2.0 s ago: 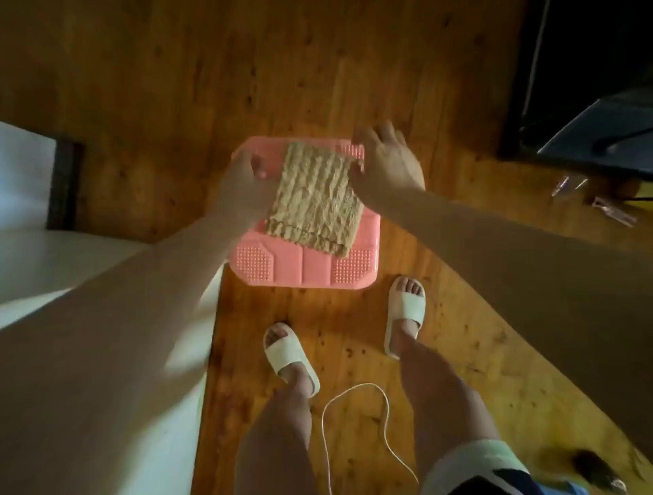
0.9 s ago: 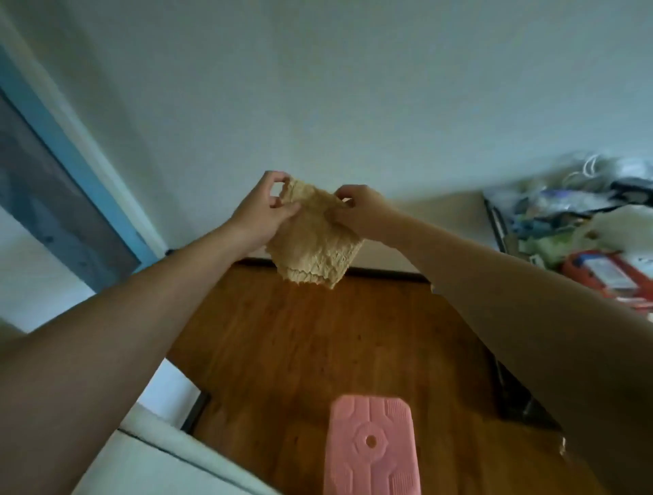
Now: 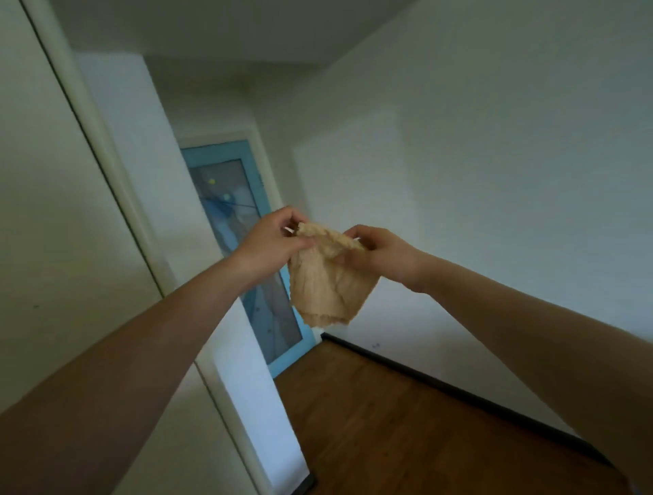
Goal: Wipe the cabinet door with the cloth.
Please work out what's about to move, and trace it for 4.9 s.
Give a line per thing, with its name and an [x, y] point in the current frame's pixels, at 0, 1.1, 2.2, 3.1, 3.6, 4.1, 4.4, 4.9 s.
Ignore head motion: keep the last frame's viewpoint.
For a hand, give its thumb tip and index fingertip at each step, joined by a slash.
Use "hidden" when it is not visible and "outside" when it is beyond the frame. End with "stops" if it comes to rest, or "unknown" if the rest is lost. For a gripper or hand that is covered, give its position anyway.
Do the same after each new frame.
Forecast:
tan cloth with zigzag edges: [329, 276] hidden outside outside outside outside outside outside
right hand: [339, 257]/[337, 249] outside outside/[21, 201] [20, 193]/[45, 145] outside outside outside outside

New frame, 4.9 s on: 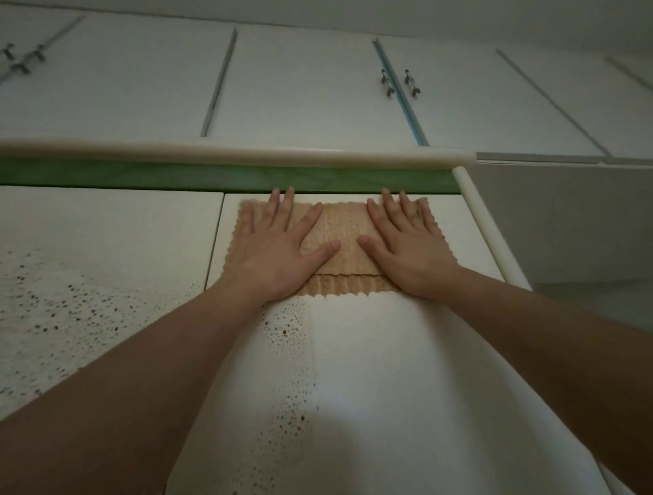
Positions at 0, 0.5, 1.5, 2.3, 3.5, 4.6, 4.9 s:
tan cloth with zigzag edges: [338, 246] [308, 370] outside [398, 297] [270, 334] outside outside
left hand: [338, 241]/[320, 199] [300, 370]/[281, 296] outside [387, 287]/[374, 242] [241, 328]/[239, 271] outside outside
right hand: [363, 235]/[371, 196] [345, 361]/[359, 299] outside [431, 284]/[432, 238] [297, 328]/[314, 271] outside outside

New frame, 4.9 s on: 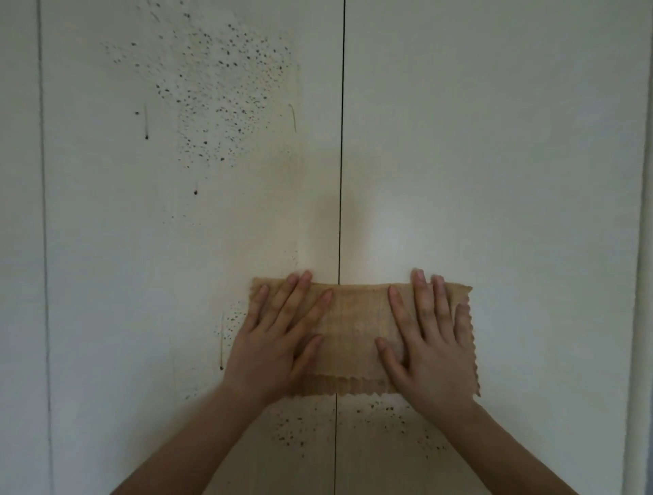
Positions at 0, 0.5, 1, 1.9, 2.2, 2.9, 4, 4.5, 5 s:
tan cloth with zigzag edges: [357, 339] [284, 259] [290, 94] outside [169, 12] [146, 235] [266, 133] outside [210, 133]
left hand: [317, 333]/[320, 289] [247, 251]/[254, 206] [253, 73]/[258, 18] outside outside [115, 238]/[102, 186] [231, 124]/[226, 65] outside [172, 134]/[166, 73]
right hand: [384, 335]/[401, 283] [321, 253]/[336, 206] [326, 77]/[339, 29] outside outside [177, 228]/[190, 180] [301, 117]/[310, 66] outside [242, 127]/[253, 77]

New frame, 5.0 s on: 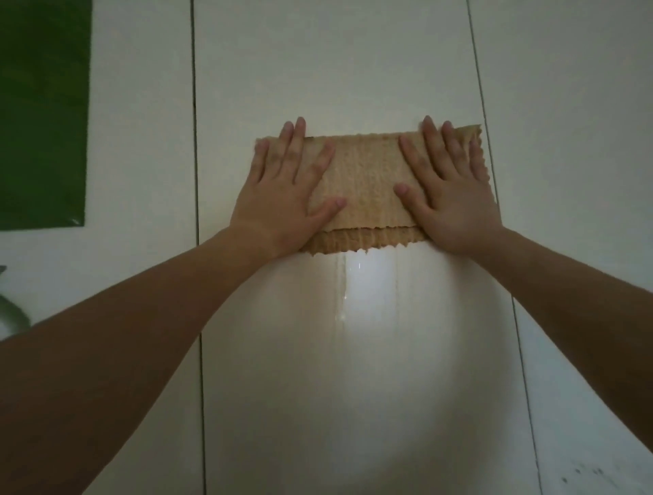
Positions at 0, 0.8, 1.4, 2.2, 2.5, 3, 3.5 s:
tan cloth with zigzag edges: [367, 191] outside outside outside outside outside outside
left hand: [340, 195]/[326, 138] outside outside/[354, 459] outside/[500, 480] outside [622, 392]/[596, 336] outside
right hand: [403, 183]/[408, 136] outside/[395, 493] outside/[453, 464] outside/[608, 480] outside outside outside

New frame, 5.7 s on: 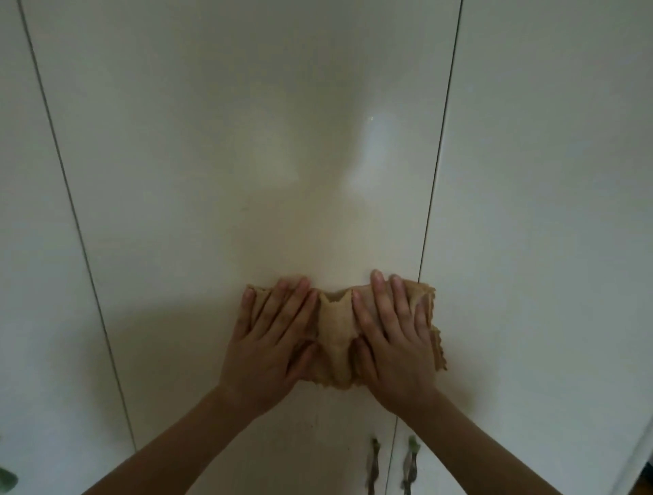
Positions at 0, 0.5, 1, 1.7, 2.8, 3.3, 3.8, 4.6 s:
tan cloth with zigzag edges: [340, 335] [330, 198] outside outside outside outside [173, 119] outside

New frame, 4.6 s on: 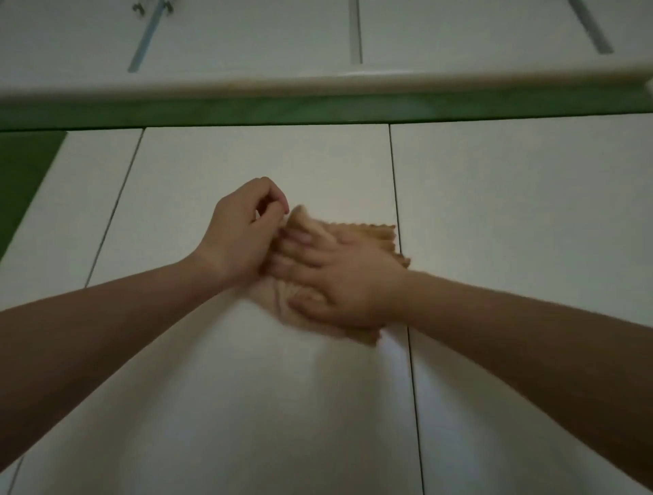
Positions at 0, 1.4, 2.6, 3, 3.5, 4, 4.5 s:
tan cloth with zigzag edges: [329, 276] [578, 191] outside [595, 347] [100, 451] outside outside
left hand: [273, 203]/[284, 213] [378, 166]/[385, 167] [418, 244]/[428, 246] [348, 275]/[358, 276] [51, 344]/[60, 346] [151, 352]/[160, 355] [421, 320]/[433, 322]
right hand: [293, 294]/[266, 256] [551, 171]/[573, 145] outside [564, 319]/[588, 277] [15, 483]/[40, 410] outside outside

